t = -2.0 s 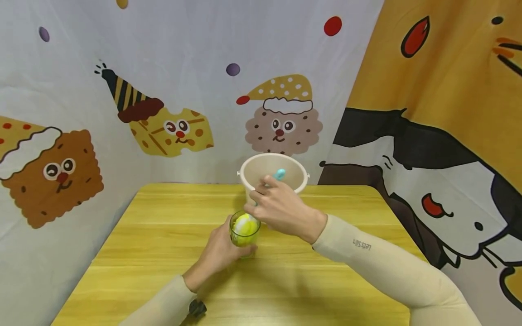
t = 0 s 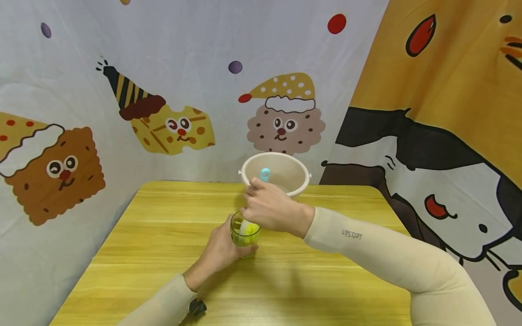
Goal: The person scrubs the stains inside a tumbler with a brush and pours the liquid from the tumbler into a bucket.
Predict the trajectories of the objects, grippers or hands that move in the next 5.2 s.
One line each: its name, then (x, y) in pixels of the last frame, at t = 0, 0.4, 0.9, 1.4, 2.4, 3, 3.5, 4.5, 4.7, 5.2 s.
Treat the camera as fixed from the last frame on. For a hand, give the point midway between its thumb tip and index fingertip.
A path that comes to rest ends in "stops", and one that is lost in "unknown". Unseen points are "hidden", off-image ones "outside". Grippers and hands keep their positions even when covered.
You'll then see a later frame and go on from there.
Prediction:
yellow sponge brush with teal handle: (254, 206) (254, 208) (253, 215) (250, 216) (249, 207) (258, 208) (261, 209) (255, 213) stops

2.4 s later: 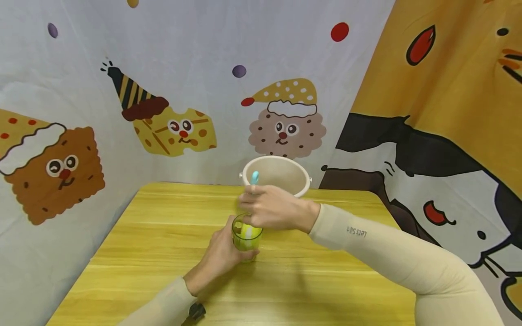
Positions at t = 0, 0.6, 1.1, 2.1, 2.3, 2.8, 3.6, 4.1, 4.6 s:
yellow sponge brush with teal handle: (250, 209) (260, 211) (262, 212) (257, 215) (256, 215) (255, 212) (256, 213) (259, 214) (261, 217)
right hand: (249, 217) (261, 217) (260, 219) (256, 220) (255, 219) (256, 219) (253, 218) (259, 221) (264, 222)

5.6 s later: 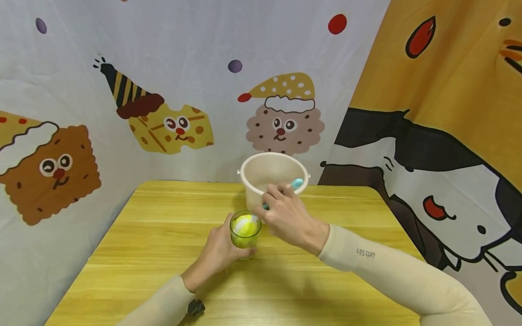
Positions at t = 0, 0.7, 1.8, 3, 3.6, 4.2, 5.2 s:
yellow sponge brush with teal handle: (266, 207) (259, 207) (260, 212) (267, 214) (270, 215) (270, 213) (282, 202)
right hand: (263, 212) (259, 213) (258, 222) (264, 221) (268, 220) (269, 217) (283, 204)

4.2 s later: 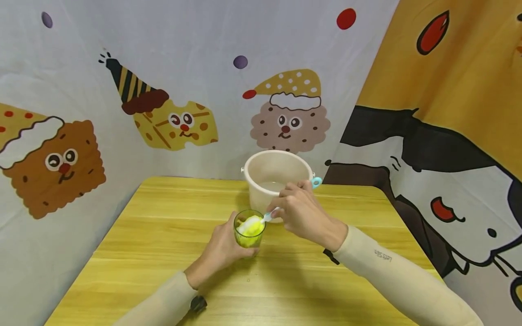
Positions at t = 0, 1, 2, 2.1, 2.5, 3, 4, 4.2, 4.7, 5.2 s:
yellow sponge brush with teal handle: (274, 212) (286, 201) (302, 207) (305, 208) (315, 211) (328, 218) (343, 221) stops
right hand: (273, 216) (287, 203) (308, 208) (310, 209) (320, 212) (333, 218) (349, 222) stops

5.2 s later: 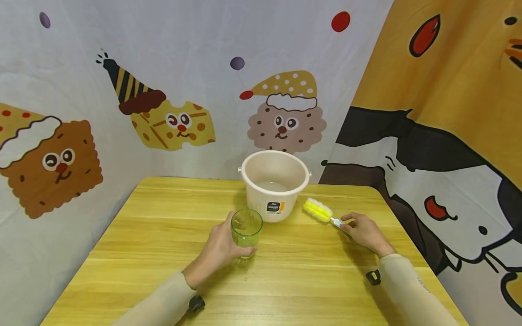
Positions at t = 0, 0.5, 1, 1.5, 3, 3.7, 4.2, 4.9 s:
green transparent tumbler: (246, 233) (246, 233) (246, 233) (246, 233) (246, 233) (244, 225) (240, 208) (237, 178)
left hand: (250, 235) (250, 235) (250, 235) (251, 235) (251, 236) (249, 226) (246, 207) (242, 185)
right hand: (343, 223) (337, 206) (323, 189) (306, 171) (290, 163) (292, 162) unknown

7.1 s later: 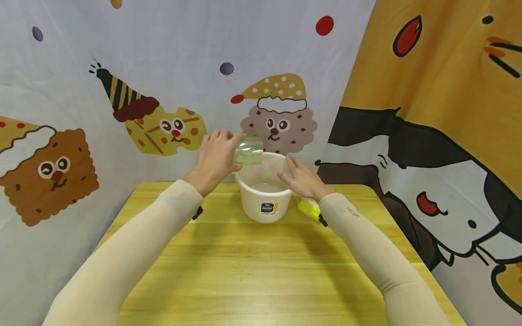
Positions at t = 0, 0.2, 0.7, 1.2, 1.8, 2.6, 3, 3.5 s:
green transparent tumbler: (246, 150) (248, 151) (251, 154) (251, 155) (247, 156) (235, 166) (230, 177) (222, 197)
left hand: (246, 151) (246, 149) (248, 145) (249, 148) (248, 156) (235, 168) (232, 181) (224, 199)

